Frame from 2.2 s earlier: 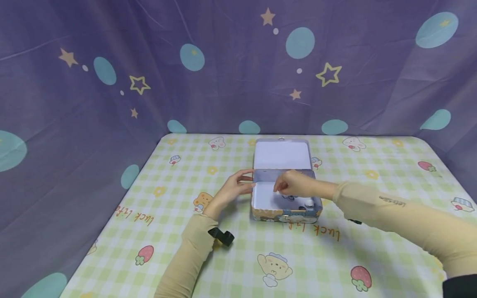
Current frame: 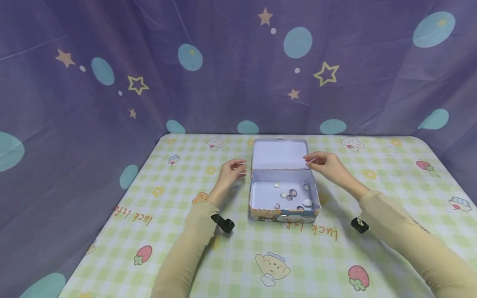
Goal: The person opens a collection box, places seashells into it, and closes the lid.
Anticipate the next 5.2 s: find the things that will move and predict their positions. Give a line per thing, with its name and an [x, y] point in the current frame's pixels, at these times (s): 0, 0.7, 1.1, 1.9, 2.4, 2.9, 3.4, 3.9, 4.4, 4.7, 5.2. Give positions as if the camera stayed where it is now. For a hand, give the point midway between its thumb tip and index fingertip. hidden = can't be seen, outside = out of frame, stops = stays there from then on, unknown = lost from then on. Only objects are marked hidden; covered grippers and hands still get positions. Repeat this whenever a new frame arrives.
left hand: [241, 164] [245, 150] [246, 148] [248, 148] [247, 144] [246, 143] [245, 143] [244, 144] [243, 148] [243, 155] [243, 161]
right hand: [301, 161] [305, 153] [305, 152] [304, 153] [306, 150] [307, 149] [308, 145] [311, 138] [310, 143] [309, 152] [293, 162]

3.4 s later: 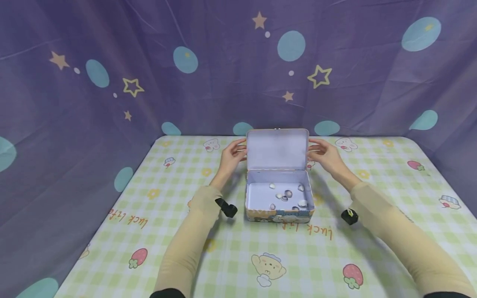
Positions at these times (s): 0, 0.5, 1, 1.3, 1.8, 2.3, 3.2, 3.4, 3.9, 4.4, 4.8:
cartoon tin box with hinged lid: [278, 176] [279, 177] [279, 181] [279, 185] [279, 188] [279, 190] stops
left hand: [241, 145] [240, 146] [238, 150] [238, 156] [239, 162] [239, 168] [240, 194] [240, 198] [241, 205] [241, 209] [241, 209]
right hand: [303, 146] [306, 139] [304, 145] [303, 153] [288, 163] [274, 166] [274, 203] [275, 208] [275, 215] [275, 222] [274, 225]

